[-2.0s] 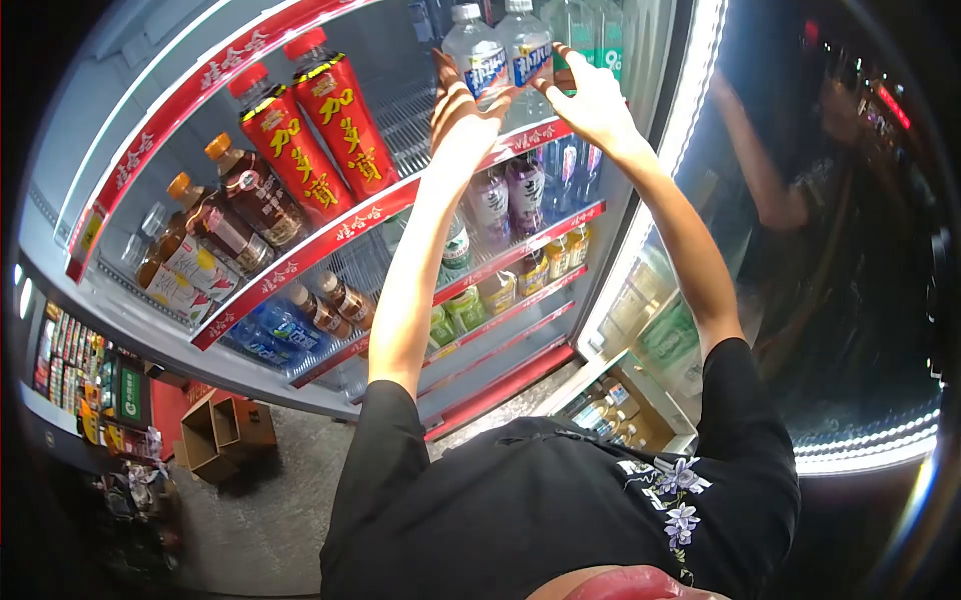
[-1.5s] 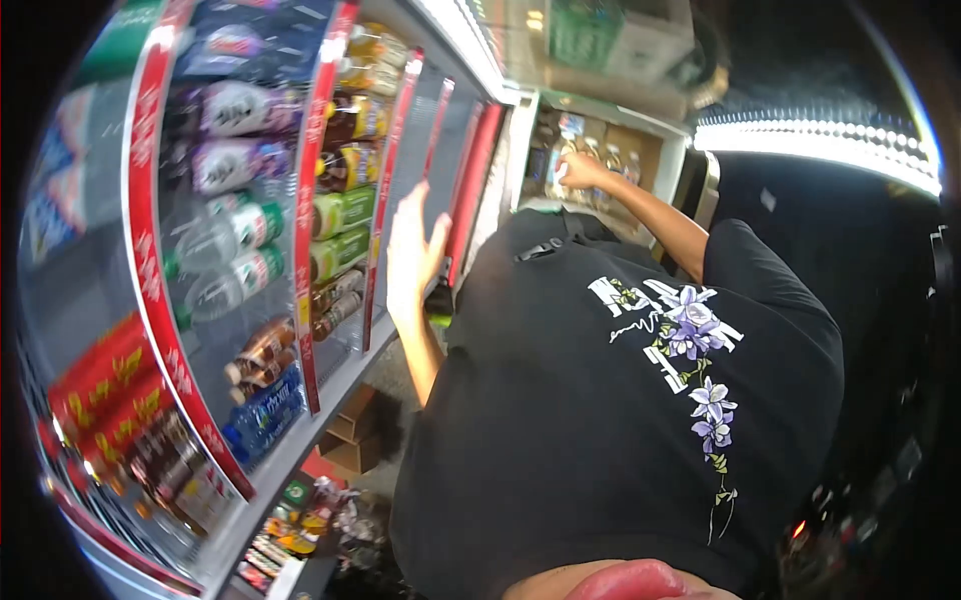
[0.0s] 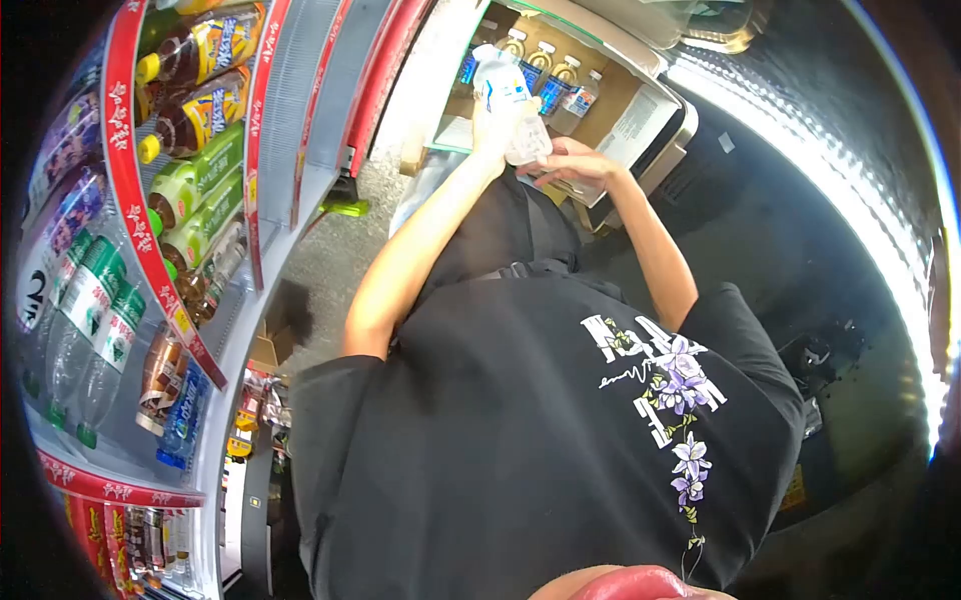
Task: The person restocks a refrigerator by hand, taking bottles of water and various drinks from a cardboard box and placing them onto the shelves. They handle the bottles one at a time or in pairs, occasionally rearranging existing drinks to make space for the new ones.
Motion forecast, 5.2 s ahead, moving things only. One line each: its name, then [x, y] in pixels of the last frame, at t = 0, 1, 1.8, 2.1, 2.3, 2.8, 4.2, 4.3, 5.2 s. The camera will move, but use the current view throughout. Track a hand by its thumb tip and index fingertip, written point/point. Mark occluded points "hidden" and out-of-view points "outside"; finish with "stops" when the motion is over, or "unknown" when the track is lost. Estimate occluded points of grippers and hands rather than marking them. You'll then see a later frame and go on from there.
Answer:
cloudy drink bottle with blue label: [509, 105] [429, 162] hidden hidden hidden hidden hidden hidden hidden
left hand: [539, 101]/[524, 90] [445, 216]/[431, 135] unknown
right hand: [539, 161]/[519, 152] [577, 126]/[576, 87] unknown

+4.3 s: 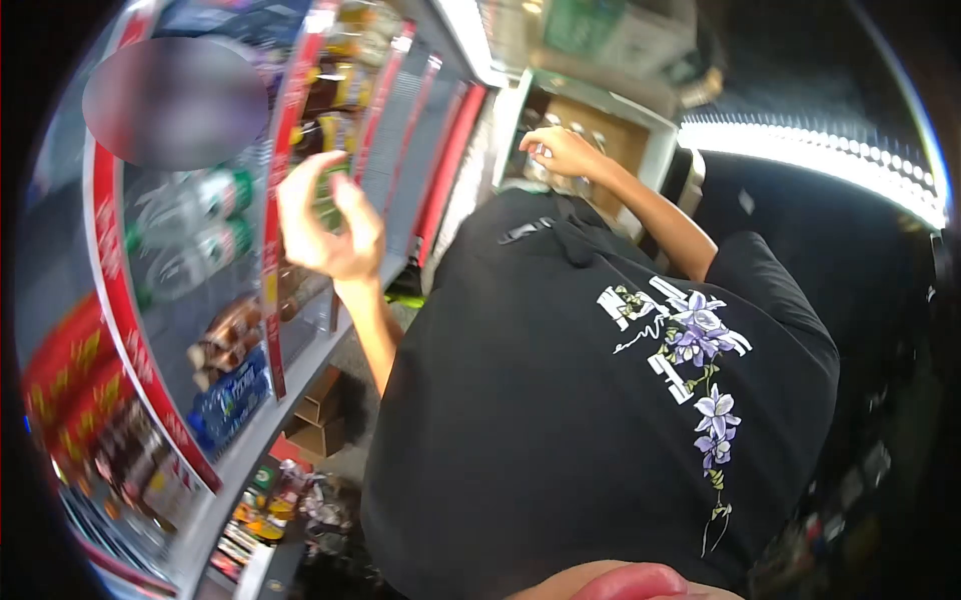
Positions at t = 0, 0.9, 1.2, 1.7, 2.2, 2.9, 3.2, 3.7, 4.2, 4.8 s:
clear water bottle with white cap: hidden [588, 168] [562, 152] [477, 217] [284, 240] hidden hidden [99, 441] [214, 444] [193, 333]
clear water bottle with white cap: hidden [534, 107] [534, 107] [558, 142] [352, 138] hidden hidden hidden [225, 87] [279, 267]
left hand: [335, 173]/[322, 149] [476, 214]/[470, 200] [579, 168]/[548, 144] [490, 216]/[460, 191] [353, 243]/[243, 236] unknown
right hand: [537, 154]/[525, 147] [587, 149]/[589, 162] [592, 143]/[570, 148] [563, 151]/[577, 158] [446, 118]/[436, 58] unknown

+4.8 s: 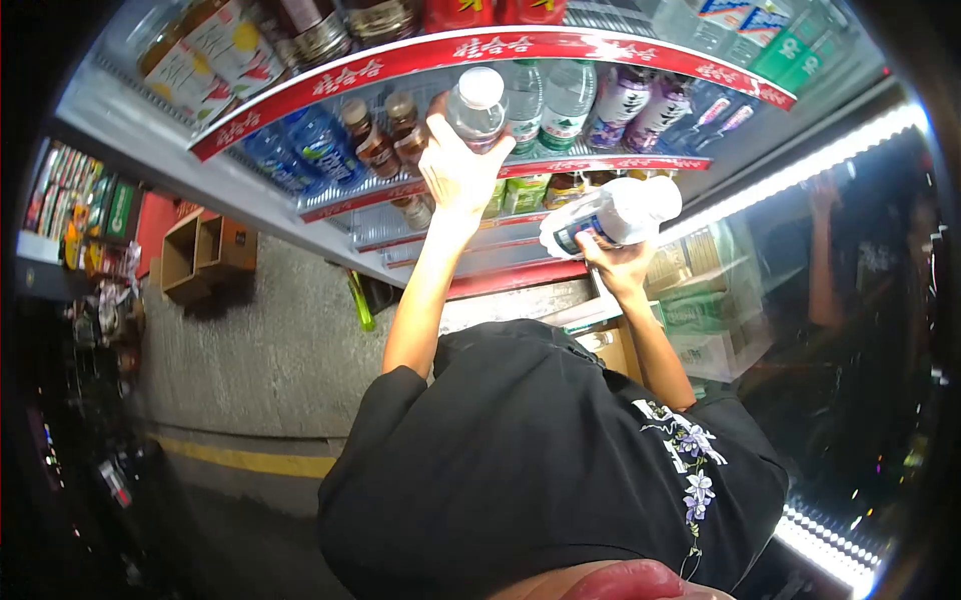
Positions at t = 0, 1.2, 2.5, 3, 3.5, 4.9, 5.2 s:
clear water bottle with white cap: [475, 114] [483, 85] [453, 119] [453, 119] [453, 119] [454, 198] [384, 278]
clear water bottle with white cap: [605, 219] [619, 244] [531, 118] [545, 129] [536, 124] [586, 270] [496, 289]
left hand: [513, 133]/[445, 95] [508, 91]/[444, 48] [470, 111]/[432, 69] [472, 111]/[445, 58] [485, 93]/[465, 59] [454, 223]/[437, 195] [393, 293]/[360, 266]
right hand: [579, 237]/[614, 200] [590, 261]/[623, 228] [494, 153]/[535, 100] [510, 155]/[552, 108] [503, 162]/[545, 110] [544, 293]/[549, 257] [485, 304]/[486, 276]

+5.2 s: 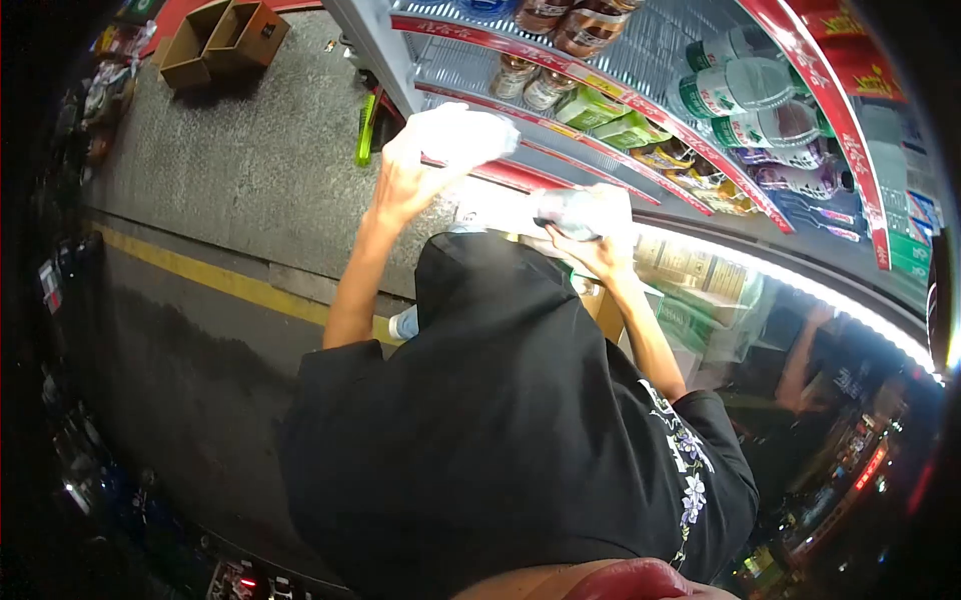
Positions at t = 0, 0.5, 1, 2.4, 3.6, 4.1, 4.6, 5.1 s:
clear water bottle with white cap: [468, 138] [423, 64] [419, 56] [429, 53] stops
clear water bottle with white cap: [574, 213] [475, 78] [472, 68] stops
clear water bottle with white cap: hidden hidden hidden [573, 287] [539, 295] [440, 268] [487, 241] [438, 228]
clear water bottle with white cap: hidden hidden hidden [577, 267] hidden hidden [625, 362] [521, 308]
left hand: [473, 162]/[451, 111] [437, 75]/[434, 52] [436, 55]/[422, 26] [504, 199]/[516, 185] [630, 316]/[622, 314] [554, 271]/[538, 263] [554, 250]/[559, 238] [458, 270]/[458, 212]
right hand: [558, 224]/[583, 200] [472, 101]/[478, 71] [450, 74]/[478, 58] [543, 316]/[539, 314] [631, 342]/[615, 326] [586, 291]/[580, 290] [634, 377]/[634, 364] [496, 323]/[532, 307]

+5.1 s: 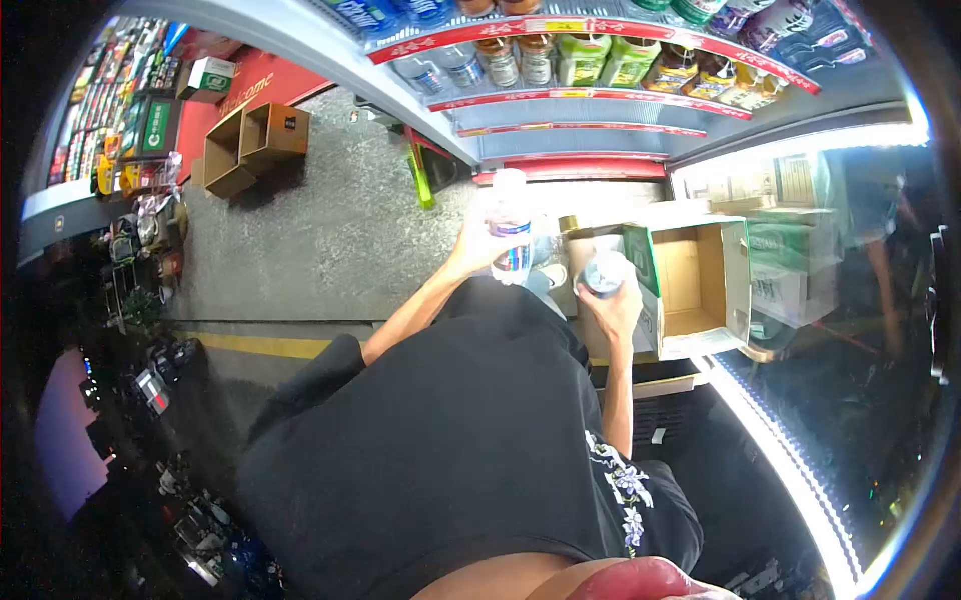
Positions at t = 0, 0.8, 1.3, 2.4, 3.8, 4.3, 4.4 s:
clear water bottle with white cap: [510, 232] [445, 106] [444, 95] [424, 96] [461, 76] [433, 76] [433, 76]
clear water bottle with white cap: [604, 271] [469, 93] [475, 82] [474, 84] [509, 74] [456, 70] [456, 70]
left hand: [525, 248]/[507, 197] [421, 103]/[391, 74] [428, 84]/[400, 61] [432, 80]/[414, 52] [454, 80]/[445, 48] [468, 208]/[468, 201] [475, 211]/[476, 205]
right hand: [581, 291]/[613, 265] [438, 100]/[457, 67] [439, 82]/[476, 56] [452, 69]/[471, 58] [486, 71]/[507, 65] [651, 289]/[671, 275] [647, 307]/[662, 293]

